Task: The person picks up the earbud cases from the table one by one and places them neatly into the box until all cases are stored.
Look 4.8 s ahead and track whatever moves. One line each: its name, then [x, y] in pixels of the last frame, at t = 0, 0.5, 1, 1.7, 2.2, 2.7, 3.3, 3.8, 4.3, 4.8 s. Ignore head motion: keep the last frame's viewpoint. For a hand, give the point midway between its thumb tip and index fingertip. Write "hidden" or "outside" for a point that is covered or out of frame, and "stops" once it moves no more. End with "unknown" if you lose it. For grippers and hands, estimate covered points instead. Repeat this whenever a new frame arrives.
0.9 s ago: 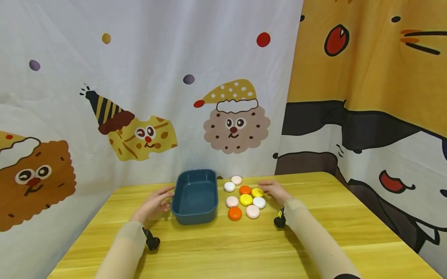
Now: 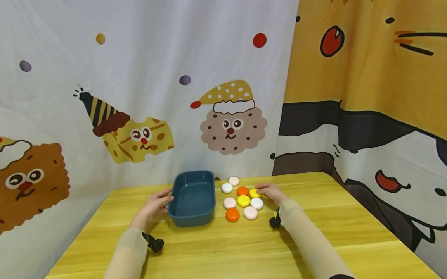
yellow round earbud case: [255, 193] [255, 193] [255, 192] [254, 190] [254, 183] [251, 178] [245, 175] [238, 176] [229, 172] [221, 173]
right hand: [257, 190] [257, 189] [254, 191] [254, 190] [253, 184] [250, 179] [244, 175] [237, 176] [227, 173] [219, 173]

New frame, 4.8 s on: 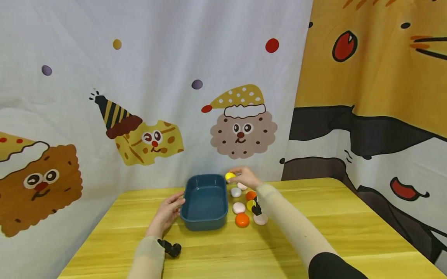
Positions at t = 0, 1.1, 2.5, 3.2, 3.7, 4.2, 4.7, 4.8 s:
yellow round earbud case: [230, 177] [220, 174] [208, 174] [202, 174] [202, 175] [199, 181] [199, 187] [199, 187]
right hand: [229, 177] [218, 175] [206, 175] [200, 175] [200, 175] [198, 181] [197, 187] [197, 187]

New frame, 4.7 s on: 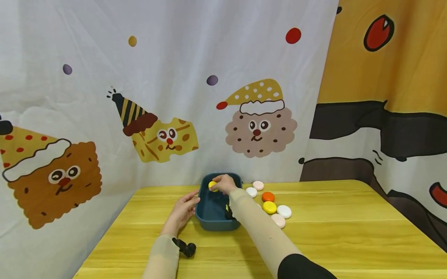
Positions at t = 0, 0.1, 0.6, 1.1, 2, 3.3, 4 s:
right hand: [211, 186] [212, 186] [212, 187] [212, 187] [243, 170] [282, 201] [283, 213]

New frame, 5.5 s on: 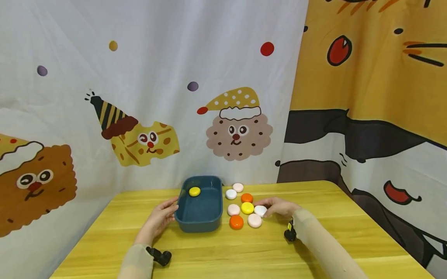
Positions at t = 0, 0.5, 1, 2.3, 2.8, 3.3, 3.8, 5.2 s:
white round earbud case: [261, 211] [260, 210] [259, 209] [255, 192] [249, 189] [244, 183] [239, 181] [227, 180]
right hand: [260, 212] [259, 211] [259, 211] [255, 193] [248, 189] [244, 185] [238, 182] [226, 181]

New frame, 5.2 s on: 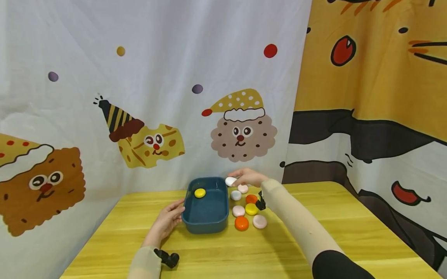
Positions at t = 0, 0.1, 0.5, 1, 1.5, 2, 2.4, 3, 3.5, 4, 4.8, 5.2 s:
white round earbud case: [231, 181] [230, 182] [227, 182] [223, 183] [217, 183] [214, 183] [210, 181] [206, 181] [201, 183] [199, 185] [197, 194] [197, 196]
right hand: [230, 182] [230, 183] [226, 184] [221, 183] [216, 184] [213, 184] [209, 182] [205, 181] [200, 183] [198, 186] [197, 196] [197, 198]

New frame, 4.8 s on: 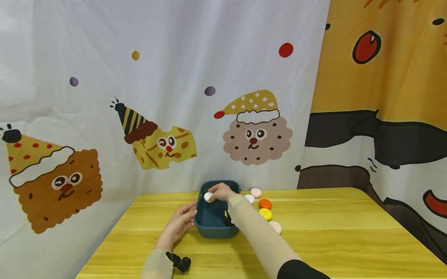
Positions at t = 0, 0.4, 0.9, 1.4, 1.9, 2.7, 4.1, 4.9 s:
pale pink round earbud case: [276, 227] [276, 227] [276, 227] [276, 227] [276, 227] [276, 227] [272, 229] [269, 219]
right hand: [209, 198] [208, 200] [211, 196] [222, 179] [245, 189] [271, 223] [272, 229] [269, 219]

